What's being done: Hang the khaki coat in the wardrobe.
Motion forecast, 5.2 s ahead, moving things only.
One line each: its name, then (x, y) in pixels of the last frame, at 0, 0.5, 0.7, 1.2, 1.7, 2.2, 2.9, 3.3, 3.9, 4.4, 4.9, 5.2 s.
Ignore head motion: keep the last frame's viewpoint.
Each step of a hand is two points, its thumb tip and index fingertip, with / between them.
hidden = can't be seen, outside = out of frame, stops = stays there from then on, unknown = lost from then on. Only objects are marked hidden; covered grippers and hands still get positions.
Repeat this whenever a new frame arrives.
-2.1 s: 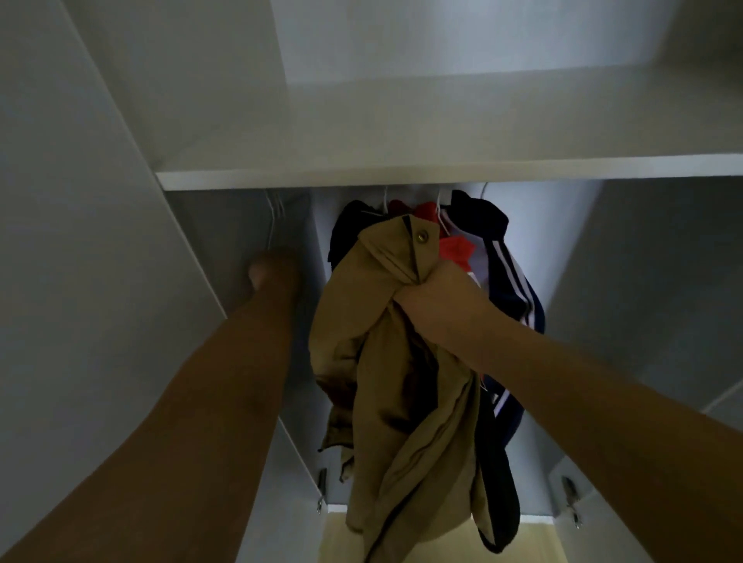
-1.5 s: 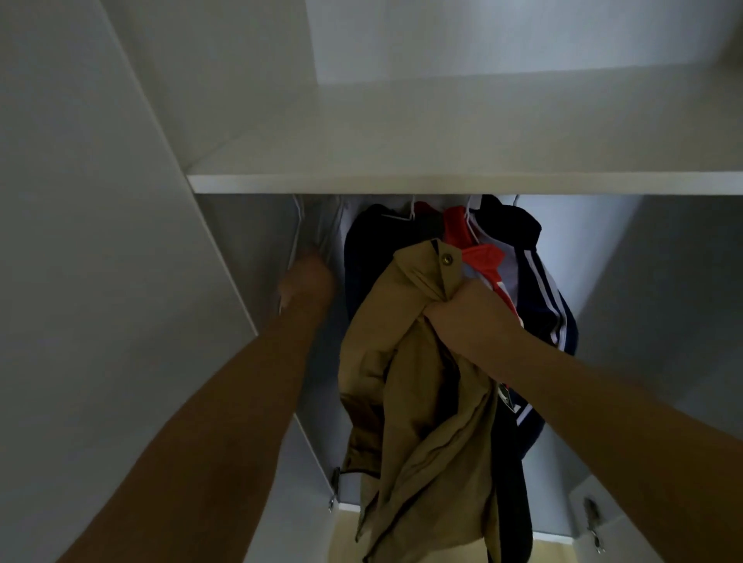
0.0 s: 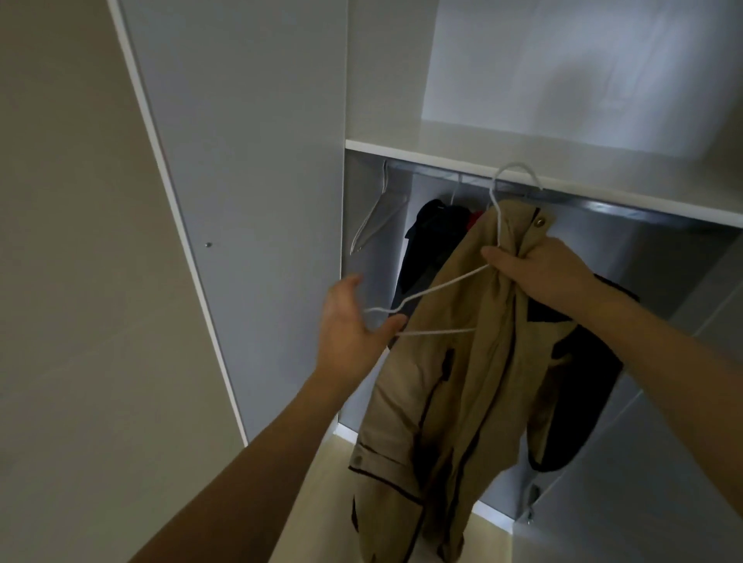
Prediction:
khaki coat with black sleeves: (470, 377) (532, 397) (540, 381) (543, 353) (552, 352) (547, 349) (572, 300) (551, 359) (503, 375) (517, 396) (506, 392) (487, 397)
white wire hanger: (485, 269) (568, 258) (566, 258) (596, 241) (616, 179) (643, 140) outside outside (554, 263) (612, 307) (555, 279) (553, 302)
left hand: (401, 317)/(364, 279) (393, 336)/(392, 345) (429, 254)/(433, 266) (474, 188)/(473, 195) (554, 135)/(555, 154) (565, 127)/(563, 155) (485, 322)/(470, 311) (460, 304)/(457, 303) (500, 289)/(514, 273) (407, 303)/(416, 298) (498, 276)/(516, 264) (454, 252)/(458, 272)
right hand: (480, 248)/(488, 265) (575, 237)/(593, 269) (575, 241)/(595, 282) (606, 221)/(620, 266) (563, 248)/(559, 256) (600, 203)/(597, 229) (686, 187)/(698, 211) (684, 267)/outside (520, 322)/(518, 302) (552, 348)/(554, 319) (503, 339)/(513, 313) (500, 347)/(518, 319)

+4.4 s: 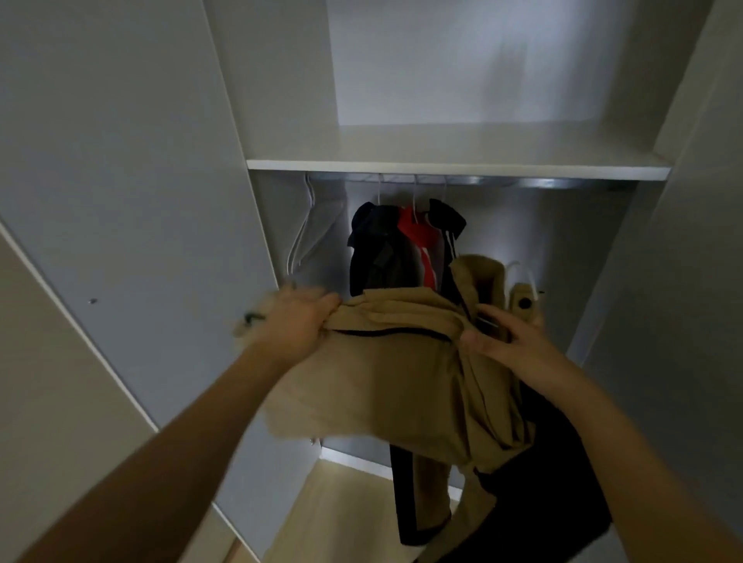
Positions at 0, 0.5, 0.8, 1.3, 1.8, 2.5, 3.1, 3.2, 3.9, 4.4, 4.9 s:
khaki coat with black sleeves: (441, 395) (419, 397) (402, 406) (412, 430) (423, 440) (440, 423) (441, 402) (440, 403) (460, 429) (457, 430) (446, 451)
white wire hanger: (511, 284) (450, 268) (451, 292) (470, 316) (467, 327) (508, 328) (508, 285) (510, 283) (532, 300) (487, 285) (468, 303)
left hand: (320, 320)/(330, 312) (393, 276)/(407, 260) (352, 259)/(366, 277) (359, 287)/(357, 279) (372, 262)/(379, 265) (424, 261)/(428, 265) (374, 303)/(385, 270) (384, 312)/(391, 283) (431, 332)/(412, 333) (432, 354)/(403, 349) (421, 354)/(415, 361)
right hand: (457, 340)/(466, 307) (410, 341)/(416, 311) (410, 350)/(419, 316) (433, 368)/(436, 339) (428, 378)/(438, 350) (474, 351)/(466, 337) (486, 306)/(473, 303) (490, 307)/(481, 301) (483, 341)/(501, 294) (452, 337)/(443, 300) (450, 333)/(437, 344)

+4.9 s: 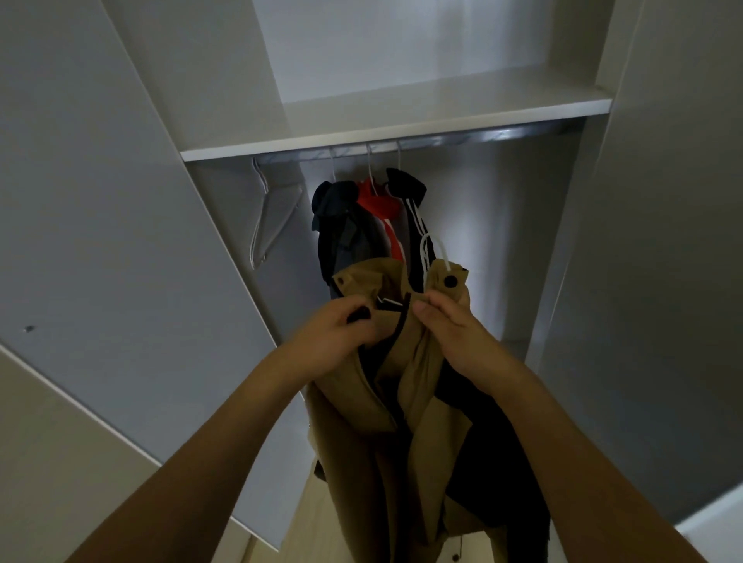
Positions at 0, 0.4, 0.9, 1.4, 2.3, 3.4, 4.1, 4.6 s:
khaki coat with black sleeves: (420, 418) (431, 424) (441, 446) (441, 447) (436, 439) (432, 419) (404, 398) (399, 409)
white wire hanger: (424, 267) (408, 283) (421, 294) (422, 296) (422, 302) (415, 285) (403, 254) (408, 281)
left hand: (384, 326)/(377, 334) (377, 313)/(379, 301) (397, 326)/(400, 317) (405, 331)/(406, 327) (394, 336)/(384, 326) (387, 333)/(396, 336) (381, 293)/(382, 304) (365, 269)/(372, 277)
right hand: (410, 301)/(399, 314) (404, 322)/(397, 341) (417, 333)/(409, 350) (417, 332)/(409, 349) (411, 307)/(403, 321) (405, 287)/(402, 293) (405, 244)/(399, 252) (378, 306)/(381, 321)

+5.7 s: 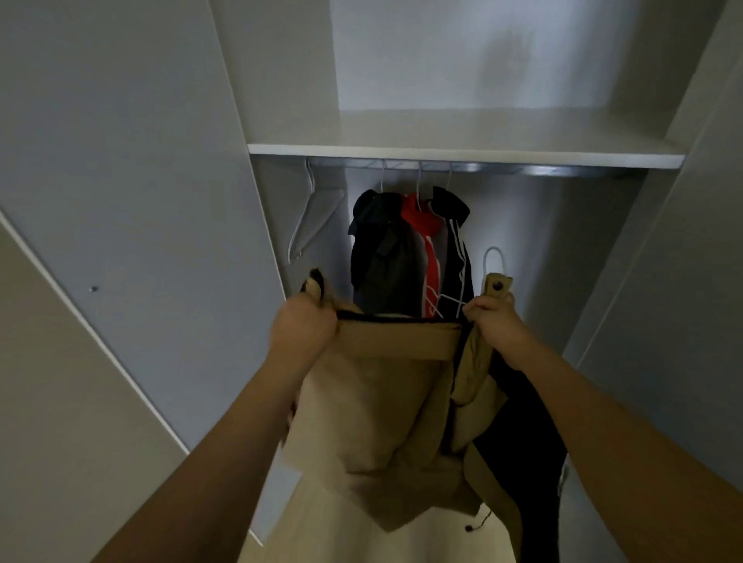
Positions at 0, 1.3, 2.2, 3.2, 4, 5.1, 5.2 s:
khaki coat with black sleeves: (435, 406) (453, 407) (493, 387) (517, 420) (496, 451) (470, 499) (461, 498)
white wire hanger: (467, 303) (468, 294) (522, 267) (560, 239) (650, 267) (484, 349) (473, 353)
left hand: (325, 299)/(321, 312) (393, 308)/(389, 351) (466, 323)/(467, 309) (489, 344)/(476, 333) (418, 345)/(432, 338) (418, 392)/(432, 381) (416, 395)/(436, 387)
right hand: (465, 307)/(461, 315) (466, 334)/(482, 342) (549, 247)/(499, 322) (529, 268)/(514, 278) (592, 320)/(615, 252) (458, 396)/(459, 407) (446, 399)/(449, 409)

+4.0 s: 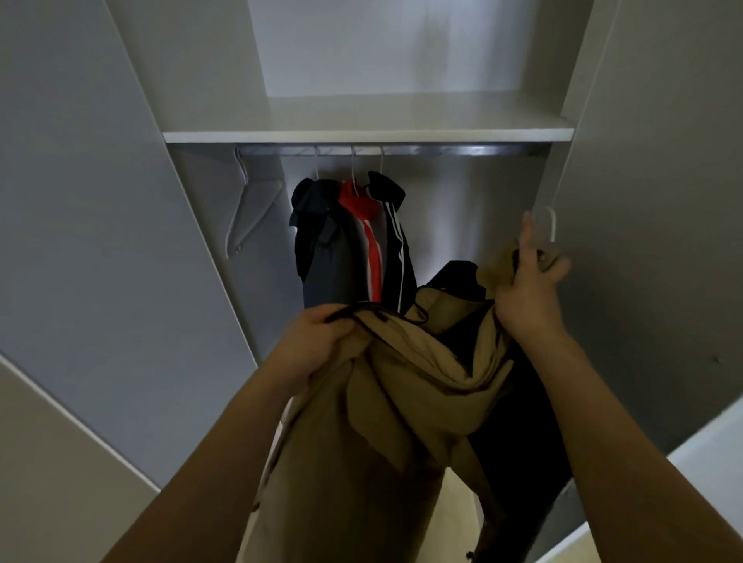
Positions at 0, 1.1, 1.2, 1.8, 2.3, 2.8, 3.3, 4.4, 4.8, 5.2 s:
khaki coat with black sleeves: (430, 406) (404, 451) (398, 452) (385, 419) (394, 408) (372, 400) (385, 386) (354, 367) (381, 371) (388, 351)
white wire hanger: (546, 226) (410, 314) (402, 319) (371, 306) (372, 287) (374, 282) (361, 272) (367, 241) (398, 234) (438, 232)
left hand: (353, 319)/(365, 311) (354, 362)/(365, 350) (353, 366)/(370, 356) (334, 343)/(343, 342) (358, 355)/(351, 338) (324, 346)/(316, 351) (362, 331)/(356, 350) (321, 300)/(324, 310) (365, 307)/(370, 315) (362, 264)/(375, 262)
right hand: (505, 279)/(517, 215) (388, 359)/(393, 371) (379, 365)/(384, 374) (377, 321)/(380, 342) (371, 303)/(369, 310) (365, 309)/(373, 326) (354, 301)/(361, 315) (352, 274)/(358, 287) (376, 270)/(391, 283) (427, 263)/(412, 243)

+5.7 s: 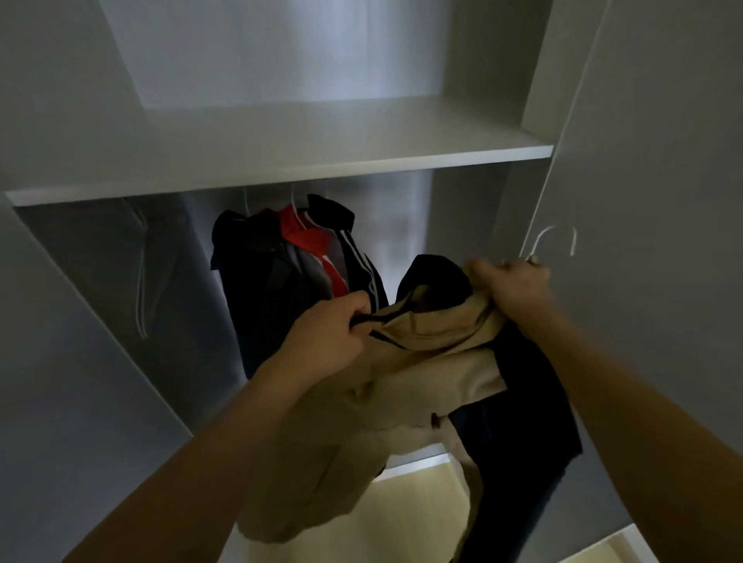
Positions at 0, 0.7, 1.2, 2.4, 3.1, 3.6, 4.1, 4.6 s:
khaki coat with black sleeves: (424, 389) (399, 408) (390, 444) (376, 440) (387, 446) (408, 450) (393, 445) (388, 462)
white wire hanger: (534, 250) (494, 259) (435, 293) (405, 292) (383, 266) (391, 284) (399, 288) (409, 312)
left hand: (370, 321)/(369, 326) (363, 341)/(384, 330) (345, 332)/(354, 337) (331, 332)/(323, 341) (384, 401)/(387, 362) (401, 390)/(370, 397) (367, 349)/(385, 356) (369, 362)/(363, 387)
right hand: (471, 264)/(482, 283) (475, 295)/(447, 289) (407, 328)/(408, 353) (385, 329)/(384, 345) (369, 300)/(374, 321) (381, 332)/(383, 347) (387, 317)/(390, 341) (393, 365)/(397, 374)

